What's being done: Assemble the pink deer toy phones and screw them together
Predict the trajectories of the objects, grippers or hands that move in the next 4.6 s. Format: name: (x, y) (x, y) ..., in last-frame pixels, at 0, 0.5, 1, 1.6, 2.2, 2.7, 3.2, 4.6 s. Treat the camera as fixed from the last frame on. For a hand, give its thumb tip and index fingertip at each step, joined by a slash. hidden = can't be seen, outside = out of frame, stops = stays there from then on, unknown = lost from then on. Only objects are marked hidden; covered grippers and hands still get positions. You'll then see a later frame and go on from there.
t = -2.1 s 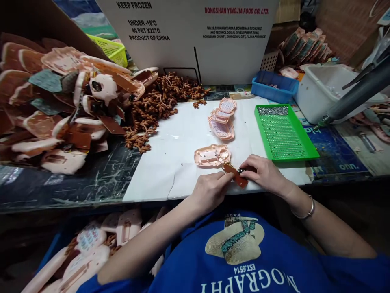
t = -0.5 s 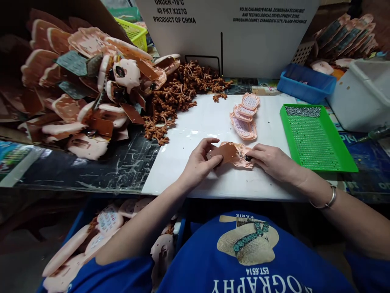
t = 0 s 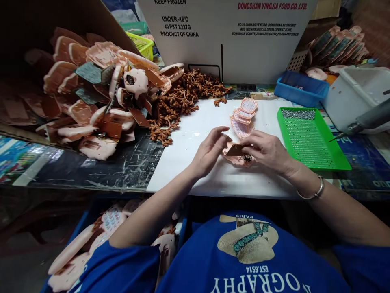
pink deer phone back shell: (238, 157) (242, 161) (245, 160) (245, 159) (246, 162) (246, 161) (247, 162) (248, 165)
brown and green circuit board: (236, 151) (263, 144) (269, 145) (273, 150) (269, 154) (267, 155) (263, 151) (252, 152)
left hand: (228, 139)/(231, 131) (238, 162)/(239, 153) (255, 161)/(253, 147) (256, 157)/(256, 152) (252, 165)/(250, 161) (252, 163)/(250, 163) (250, 163)/(251, 163) (252, 165)/(254, 165)
right hand: (242, 148)/(238, 146) (264, 144)/(263, 146) (267, 150)/(268, 146) (266, 157)/(269, 134) (268, 161)/(268, 158) (267, 160)/(263, 157) (264, 154)/(263, 152) (258, 152)/(250, 142)

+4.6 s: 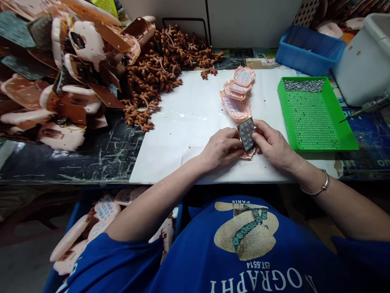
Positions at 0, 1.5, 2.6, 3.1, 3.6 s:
pink deer phone back shell: (241, 150) (240, 162) (236, 161) (239, 160) (246, 156)
brown and green circuit board: (247, 134) (238, 158) (235, 158) (240, 156) (244, 154)
left hand: (246, 149)/(248, 149) (238, 173)/(230, 134) (238, 174)/(225, 134) (245, 171)/(247, 161) (240, 166)/(249, 158)
right hand: (253, 135)/(244, 123) (240, 150)/(232, 148) (243, 164)/(235, 155) (240, 164)/(235, 157) unknown

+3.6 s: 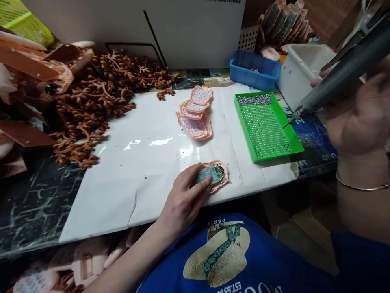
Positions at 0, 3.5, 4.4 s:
pink deer phone back shell: (212, 177) (237, 174) (235, 172)
brown and green circuit board: (209, 175) (237, 172) (232, 171)
left hand: (207, 189)/(214, 179) (232, 184)/(238, 177) (224, 186)/(237, 174)

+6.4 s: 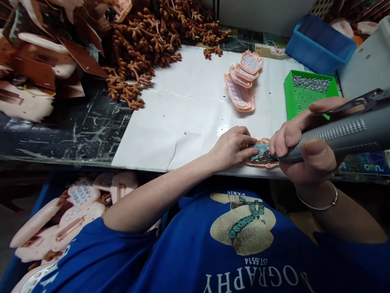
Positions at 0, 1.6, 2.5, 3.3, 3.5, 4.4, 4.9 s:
pink deer phone back shell: (260, 154) (235, 147) (232, 150) (231, 151) (237, 149) stops
brown and green circuit board: (259, 152) (237, 142) (232, 148) (231, 154) (245, 152) stops
grey electric screwdriver: (341, 135) outside stops
brown plastic antler piece: hidden hidden hidden (200, 122) (225, 135) (257, 154) (256, 141)
left hand: (259, 150)/(255, 150) (240, 146)/(236, 120) (186, 69)/(179, 60) (198, 123)/(197, 128) (217, 142)/(216, 141) (238, 163)/(247, 156) (238, 157)/(250, 149)

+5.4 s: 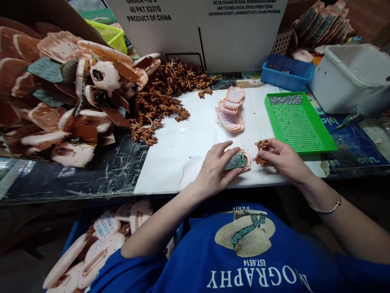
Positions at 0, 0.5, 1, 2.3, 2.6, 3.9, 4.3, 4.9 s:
pink deer phone back shell: (235, 162) (237, 161) (237, 161) (237, 162) (237, 161) (250, 98) (247, 105) (241, 117)
brown plastic antler piece: (261, 153) (253, 157) (252, 156) (253, 159) (252, 159) (244, 66) (235, 76) (222, 91)
pink phone front shell with keypad: (235, 95) (235, 95) (235, 95) (235, 95) (235, 95) (235, 95) (234, 103) (231, 116)
left hand: (242, 169)/(243, 150) (238, 168)/(243, 156) (239, 168)/(242, 157) (239, 168)/(241, 157) (239, 169)/(241, 158) (227, 122)/(228, 110) (214, 124)/(220, 121) (217, 123)/(219, 122)
right hand: (257, 151)/(257, 146) (248, 156)/(249, 150) (247, 158)/(247, 146) (244, 151)/(246, 151) (247, 150)/(246, 151) (241, 97)/(245, 83) unknown

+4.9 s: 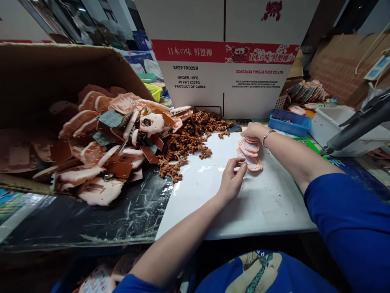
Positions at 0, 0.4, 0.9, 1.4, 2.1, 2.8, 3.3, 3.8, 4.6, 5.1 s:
pink deer phone back shell: (270, 160) (269, 169) (291, 198) (286, 197) (286, 204) (289, 208) (283, 198) (291, 225) (291, 197) (292, 200)
grey electric screwdriver: (361, 125) (361, 125) (361, 125) (361, 125) (361, 125) (361, 125) (361, 125) (361, 125) (369, 148) (361, 153)
brown plastic antler piece: (254, 140) (247, 149) (273, 182) (268, 183) (280, 194) (280, 198) (272, 187) (287, 194) (287, 176) (286, 179)
pink phone front shell with keypad: (259, 158) (263, 171) (283, 202) (278, 200) (281, 196) (284, 203) (278, 201) (288, 228) (288, 203) (289, 206)
left hand: (247, 163)/(246, 161) (258, 167)/(259, 154) (292, 211)/(276, 174) (287, 211)/(268, 173) (284, 213)/(283, 189) (282, 212)/(282, 196) (276, 200)/(274, 186) (298, 215)/(292, 208) (298, 192)/(289, 186) (295, 191)/(288, 188)

